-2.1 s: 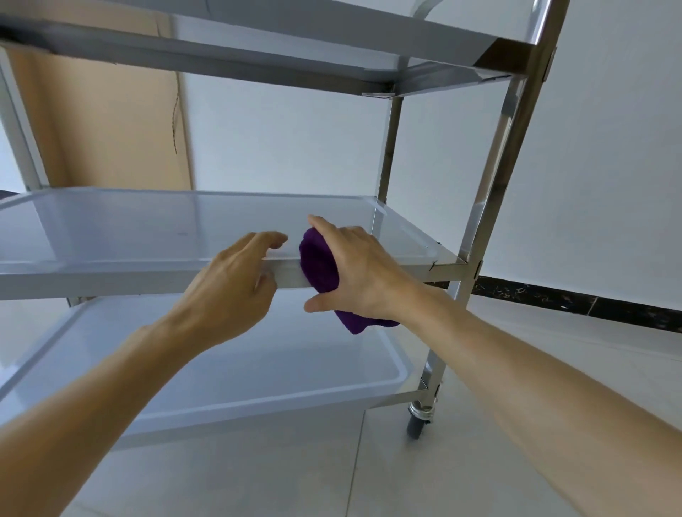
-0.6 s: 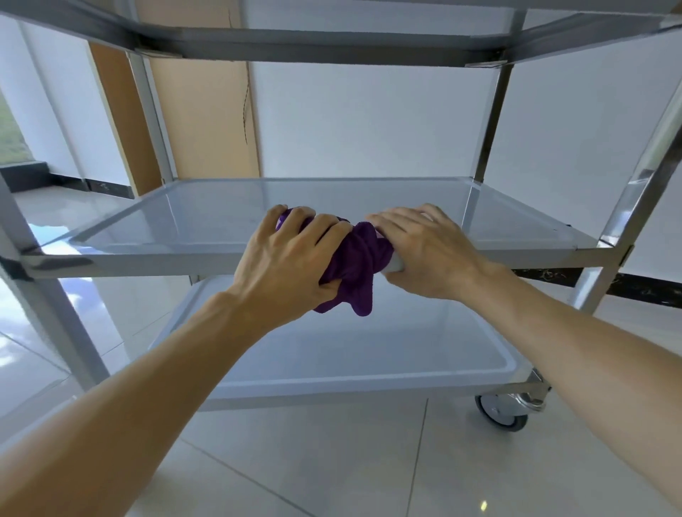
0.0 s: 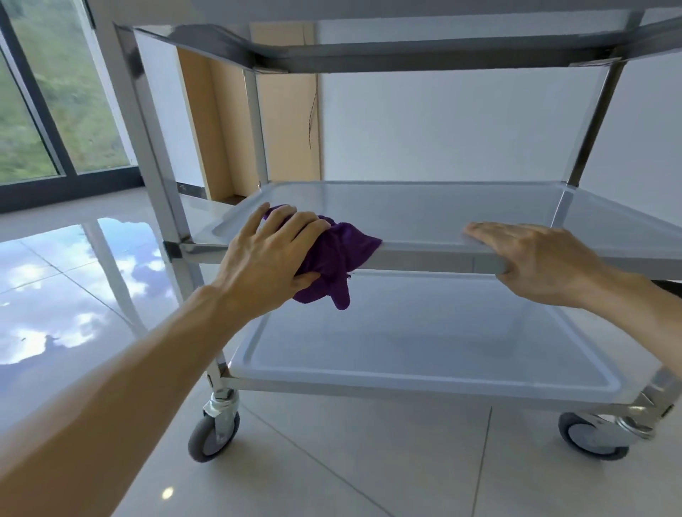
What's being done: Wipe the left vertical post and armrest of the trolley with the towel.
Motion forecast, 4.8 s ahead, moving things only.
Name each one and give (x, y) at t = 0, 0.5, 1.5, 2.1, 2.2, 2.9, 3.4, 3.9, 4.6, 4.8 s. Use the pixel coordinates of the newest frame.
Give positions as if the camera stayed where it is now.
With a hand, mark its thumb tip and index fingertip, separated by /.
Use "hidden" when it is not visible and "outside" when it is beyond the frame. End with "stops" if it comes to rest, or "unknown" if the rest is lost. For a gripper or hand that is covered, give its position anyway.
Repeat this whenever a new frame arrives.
purple towel: (328, 256) (305, 251) (318, 359) (354, 373) (378, 377) (355, 386) (438, 392) (420, 384) (537, 403) (572, 407)
left hand: (318, 274)/(321, 227) (295, 263)/(299, 225) (302, 349)/(313, 326) (342, 392)/(350, 355) (365, 397)/(372, 359) (344, 409)/(334, 357) (315, 399)/(329, 351) (352, 395)/(373, 368) (450, 396)/(467, 372) (436, 397)/(463, 375)
right hand: (506, 266)/(465, 226) (484, 294)/(480, 235) (395, 396)/(390, 355) (409, 376)/(397, 361) (419, 362)/(403, 357) (342, 393)/(346, 352) (462, 430)/(435, 369) (424, 412)/(411, 357) (542, 432)/(519, 373) (589, 441)/(553, 379)

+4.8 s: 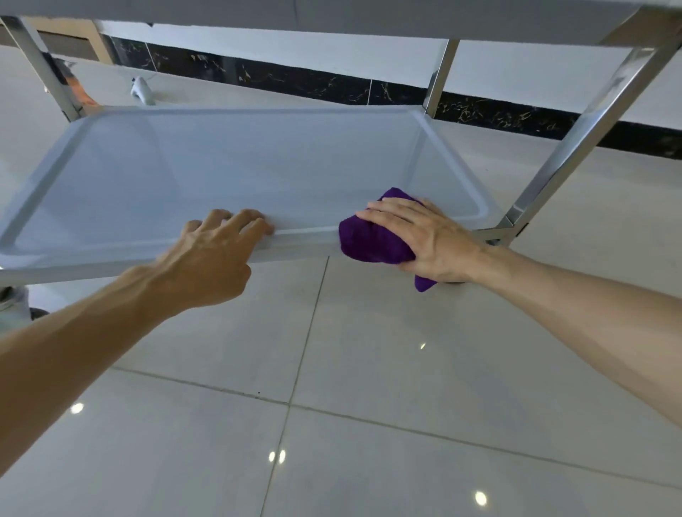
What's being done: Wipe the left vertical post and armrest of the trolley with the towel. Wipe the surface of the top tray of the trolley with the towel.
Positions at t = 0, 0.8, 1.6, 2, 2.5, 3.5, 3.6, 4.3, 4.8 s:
purple towel: (384, 235) (331, 146) hidden hidden hidden outside outside outside outside
three-tier steel trolley: (266, 101) (266, 101) (266, 101) (266, 101) (320, 30) outside outside outside outside
left hand: (237, 261)/(268, 228) (121, 140)/(160, 110) unknown
right hand: (398, 262)/(365, 209) (367, 156)/(295, 77) unknown

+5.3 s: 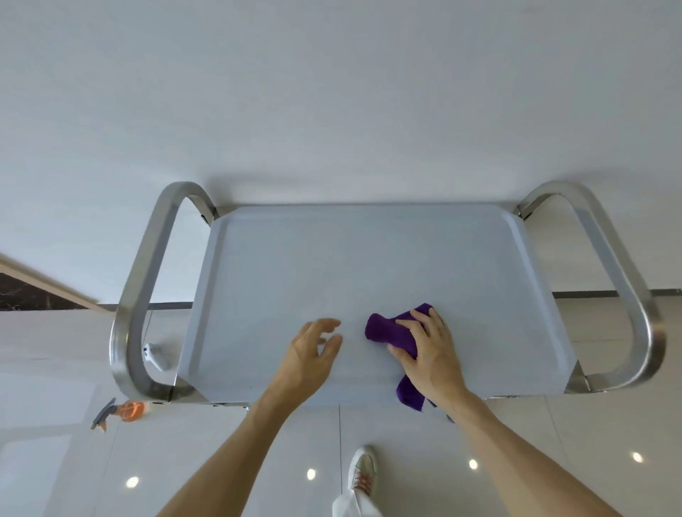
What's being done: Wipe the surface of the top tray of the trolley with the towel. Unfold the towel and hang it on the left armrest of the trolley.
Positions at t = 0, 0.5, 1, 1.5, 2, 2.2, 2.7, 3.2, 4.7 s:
purple towel: (399, 341) (310, 339) (144, 322) (169, 238) (141, 230) (150, 231) (149, 214) (127, 239) (120, 270)
left hand: (337, 338)/(341, 326) (287, 321)/(291, 323) (88, 297)/(115, 284) (131, 212)/(122, 195) (136, 146)/(169, 169) (120, 153)/(139, 185) (95, 175)/(126, 183) (54, 238)/(91, 220) (105, 262)/(125, 244)
right hand: (392, 348)/(399, 327) (294, 359)/(283, 313) (174, 277)/(186, 229) (197, 199)/(214, 202) (224, 167)/(243, 160) (129, 271)/(186, 244) (114, 264)/(161, 187) (188, 187)/(172, 199) (165, 262)/(144, 251)

